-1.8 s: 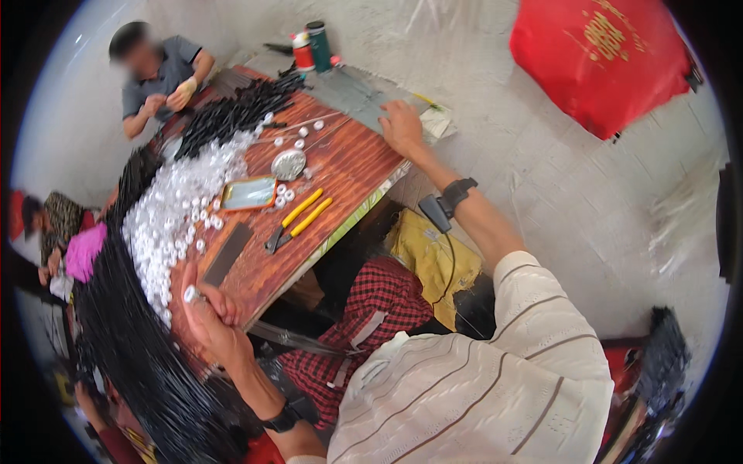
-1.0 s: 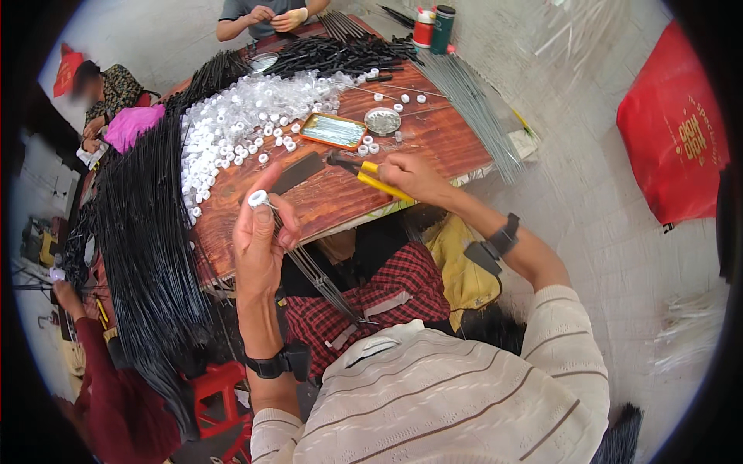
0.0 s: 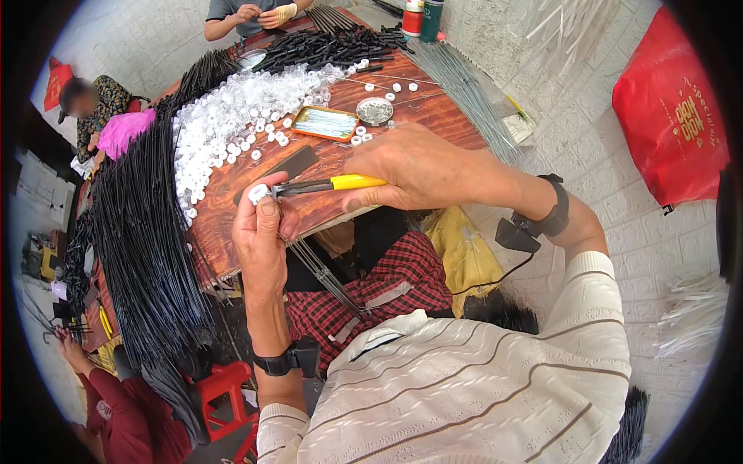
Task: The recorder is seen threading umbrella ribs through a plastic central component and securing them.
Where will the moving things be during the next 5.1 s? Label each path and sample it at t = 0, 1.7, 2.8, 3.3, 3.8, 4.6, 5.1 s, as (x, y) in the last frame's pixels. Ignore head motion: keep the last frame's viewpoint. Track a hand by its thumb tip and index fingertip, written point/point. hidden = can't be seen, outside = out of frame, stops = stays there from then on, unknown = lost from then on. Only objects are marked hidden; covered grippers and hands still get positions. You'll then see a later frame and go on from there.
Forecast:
yellow-handled cutting pliers: (333, 183) (354, 215) (347, 216) (338, 205) (340, 215) (334, 230) (327, 237)
left hand: (265, 196)/(278, 175) (267, 218)/(274, 182) (271, 209)/(282, 179) (260, 215)/(272, 181) (258, 214)/(275, 181) (243, 220)/(261, 186) (237, 223)/(261, 190)
right hand: (352, 208)/(362, 181) (359, 195)/(359, 243) (364, 197)/(381, 257) (371, 237)/(344, 225) (377, 236)/(340, 226) (336, 246)/(341, 264) (336, 246)/(327, 255)

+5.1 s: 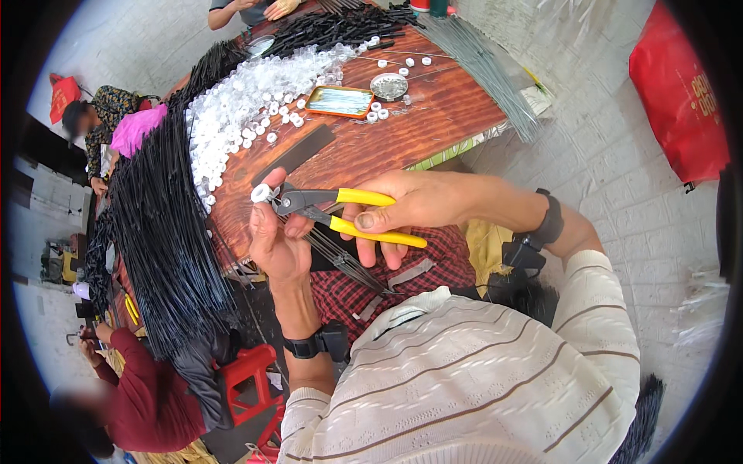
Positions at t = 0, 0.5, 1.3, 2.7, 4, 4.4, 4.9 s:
yellow-handled cutting pliers: (342, 211) (346, 203) (337, 201) (354, 160) (361, 158) stops
metal umbrella rib assembly with white hub: (322, 244) (322, 244) (319, 241) (298, 247) (300, 238) (422, 220) (360, 234)
thin metal tie wire: hidden hidden hidden hidden hidden (503, 184) (440, 192)
left hand: (253, 205)/(277, 171) (256, 205)/(275, 168) (243, 198)/(271, 159) (206, 213)/(227, 200) (166, 260)/(168, 257) (260, 227)/(272, 216) (328, 231)/(327, 214)
right hand: (354, 222)/(346, 232) (363, 216)/(357, 231) (353, 213)/(355, 218) (363, 168)/(365, 149) (464, 159)/(453, 132) (411, 268)/(406, 226) (347, 267)/(366, 237)

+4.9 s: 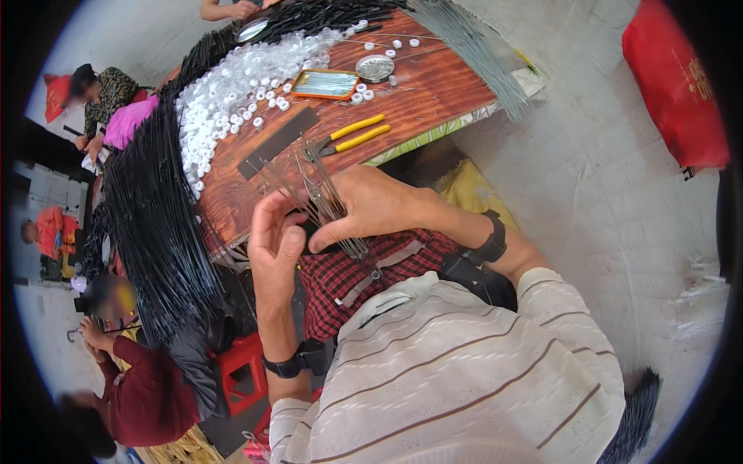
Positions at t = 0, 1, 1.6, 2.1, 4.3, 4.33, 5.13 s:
metal umbrella rib assembly with white hub: (332, 215) (326, 217) (317, 223) (320, 224) (338, 236) (339, 236) (342, 245)
thin metal tie wire: (406, 166) (307, 188) (295, 195) (300, 197) (322, 209) (323, 209) (328, 220)
left hand: (299, 211)/(299, 195) (324, 216)/(297, 169) (315, 228)/(268, 171) (314, 226)/(281, 174) (331, 234)/(310, 191) (331, 234)/(310, 191) (337, 242)/(312, 197)
right hand: (319, 248)/(340, 219) (328, 202)/(327, 196) (318, 209)/(315, 204) (319, 210)/(316, 205) (346, 230)/(343, 227) (345, 230)/(342, 227) (350, 236)/(346, 233)

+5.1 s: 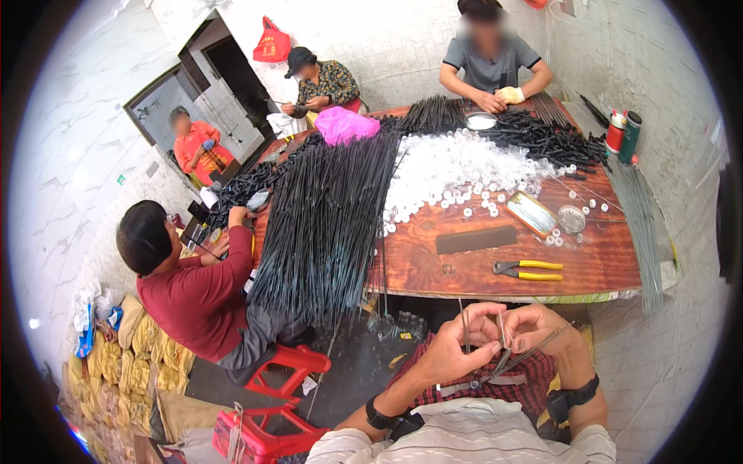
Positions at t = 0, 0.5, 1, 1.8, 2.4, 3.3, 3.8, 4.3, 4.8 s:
metal umbrella rib assembly with white hub: (499, 351) (496, 352) (495, 360) (498, 336) (493, 338) (498, 346) (499, 342) (490, 337) (481, 317)
thin metal tie wire: (503, 329) (498, 325) (502, 332) (500, 315) (492, 317) (506, 340) (503, 336) (496, 323) (481, 294)
left hand: (497, 348)/(501, 307) (490, 345)/(491, 315) (492, 353)/(491, 333) (495, 335)/(495, 323) (489, 334)/(487, 323) (475, 332)/(501, 342) (497, 347)/(499, 334) (488, 331)/(486, 326) (472, 314)/(471, 306)
right hand: (511, 350)/(507, 345) (505, 349)/(502, 345) (506, 358)/(503, 354) (516, 335)/(509, 333) (508, 326)/(501, 330) (525, 336)/(515, 339) (513, 331)/(503, 336) (535, 327)/(497, 323) (492, 296)/(478, 304)

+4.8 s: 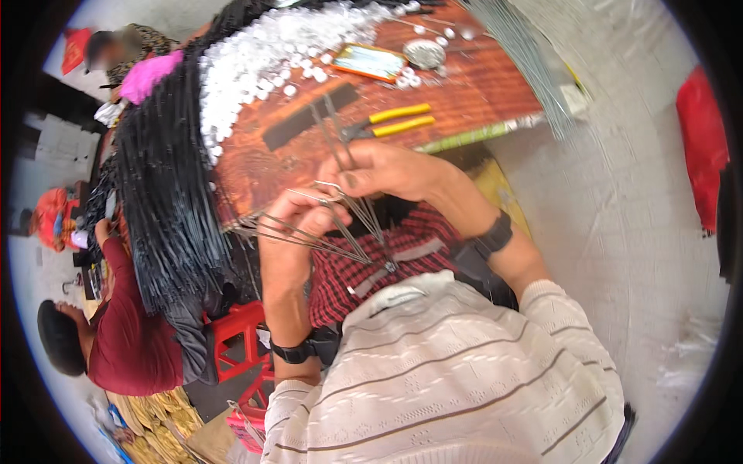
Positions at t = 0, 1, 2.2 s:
right hand: (341, 184)/(334, 198) (349, 198)/(343, 211) (349, 207)/(339, 220)

